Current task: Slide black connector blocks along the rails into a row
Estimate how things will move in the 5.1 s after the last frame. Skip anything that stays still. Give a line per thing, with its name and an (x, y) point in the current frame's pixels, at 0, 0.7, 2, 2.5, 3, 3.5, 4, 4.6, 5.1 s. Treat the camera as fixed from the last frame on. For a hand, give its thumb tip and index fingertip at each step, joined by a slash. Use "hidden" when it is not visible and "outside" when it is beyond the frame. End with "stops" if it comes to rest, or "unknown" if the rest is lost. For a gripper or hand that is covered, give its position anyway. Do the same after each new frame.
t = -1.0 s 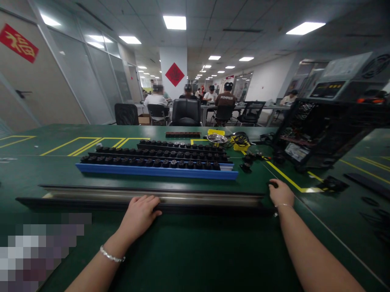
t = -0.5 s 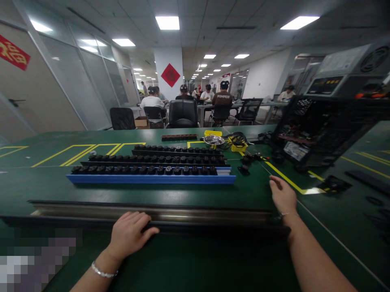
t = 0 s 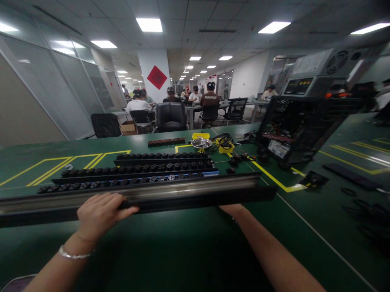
long black metal rail: (131, 200) (135, 171) (154, 183) (155, 185) (151, 196) stops
blue rail with connector blocks: (134, 195) (132, 204) (144, 224) (144, 224) (147, 221) (148, 223) (132, 224) (135, 220) (135, 220)
black connector block: (223, 211) (223, 211) (223, 211) (223, 211) (223, 211) (223, 211) (223, 211) (219, 203) (222, 203)
left hand: (137, 206)/(120, 206) (150, 173)/(132, 175) (174, 188)/(161, 188) (174, 195)/(164, 193) (177, 207)/(178, 197) (179, 225)/(182, 208) (195, 222)/(201, 205) (194, 223)/(202, 207) (198, 232)/(208, 215)

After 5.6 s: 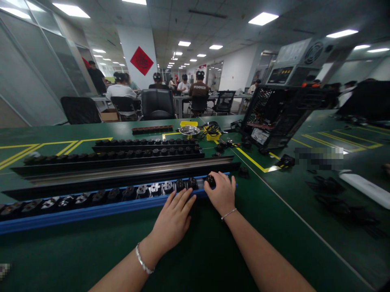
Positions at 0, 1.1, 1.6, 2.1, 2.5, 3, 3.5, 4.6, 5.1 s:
black connector block: (211, 181) (211, 181) (214, 180) (218, 179) (222, 179) (223, 179) (227, 178) (232, 177) (239, 175)
right hand: (208, 182)/(208, 176) (207, 181)/(209, 175) (211, 181)/(214, 174) (214, 179)/(217, 173) (217, 179)/(221, 172) (219, 179)/(221, 173) (222, 178)/(223, 174) (227, 178)/(229, 173) (233, 176)/(235, 172)

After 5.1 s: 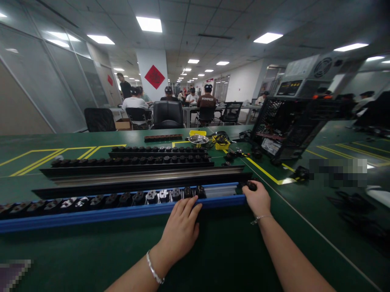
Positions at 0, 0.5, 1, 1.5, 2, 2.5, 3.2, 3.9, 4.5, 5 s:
black connector block: (251, 186) (257, 185) (259, 178) stops
black connector block: (200, 191) (200, 191) (200, 191) (200, 191) (201, 192) (205, 192) (213, 190) (217, 191) (224, 189) (227, 188)
left hand: (194, 221)/(202, 205) (194, 222)/(202, 206) (194, 222)/(202, 205) (186, 207)/(188, 191) (186, 207)/(191, 191) (186, 208)/(192, 192) (186, 210)/(195, 194) stops
right hand: (245, 187)/(247, 183) (252, 186)/(254, 183) (256, 180)/(257, 174) (256, 178)/(255, 172) (198, 194)/(200, 185) (203, 193)/(203, 186) (211, 192)/(211, 185) (214, 190)/(215, 185) (219, 190)/(221, 186) (223, 189)/(224, 185)

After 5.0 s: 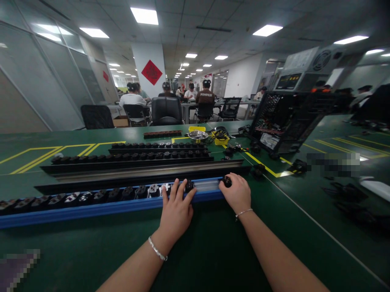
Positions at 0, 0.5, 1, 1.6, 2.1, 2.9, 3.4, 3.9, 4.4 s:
black connector block: (227, 181) (230, 180) (233, 180) (236, 180) (237, 179) (240, 179) (246, 178) (267, 179) (261, 175)
right hand: (223, 182)/(224, 178) (226, 181)/(227, 177) (229, 181)/(230, 176) (231, 181)/(232, 175) (234, 180)/(234, 175) (234, 180)/(236, 176) (240, 180)/(242, 175) (260, 182)/(263, 180) (257, 177)/(261, 172)

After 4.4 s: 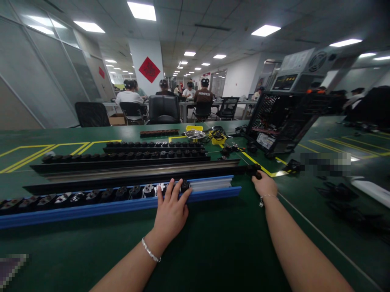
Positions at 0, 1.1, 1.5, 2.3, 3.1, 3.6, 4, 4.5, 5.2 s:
black connector block: (185, 185) (186, 185) (187, 185) (195, 184) (198, 184) (202, 184) (206, 183) (210, 182) (213, 182)
left hand: (183, 203)/(191, 189) (177, 193)/(177, 181) (177, 192)/(177, 181) (178, 193)/(177, 181) (177, 193)/(177, 181) (177, 193)/(177, 180) (189, 206)/(195, 192) stops
right hand: (253, 177)/(257, 172) (185, 189)/(185, 177) (185, 188)/(185, 179) (192, 186)/(192, 179) (195, 184)/(195, 180) (200, 184)/(199, 179) (204, 183)/(203, 178) (208, 183)/(207, 178) (210, 183)/(210, 181)

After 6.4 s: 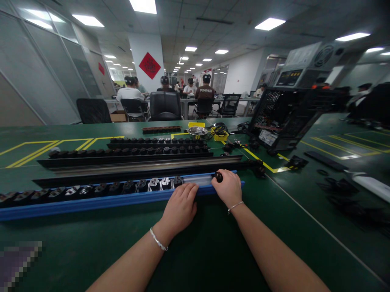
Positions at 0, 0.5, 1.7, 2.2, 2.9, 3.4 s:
black connector block: (219, 176) (222, 175) (226, 176) (229, 175) (232, 174) (235, 174)
right hand: (217, 177)/(216, 175) (220, 177)/(219, 173) (222, 178)/(222, 172) (225, 177)/(224, 172) (229, 176)/(228, 171) (231, 176)/(231, 170)

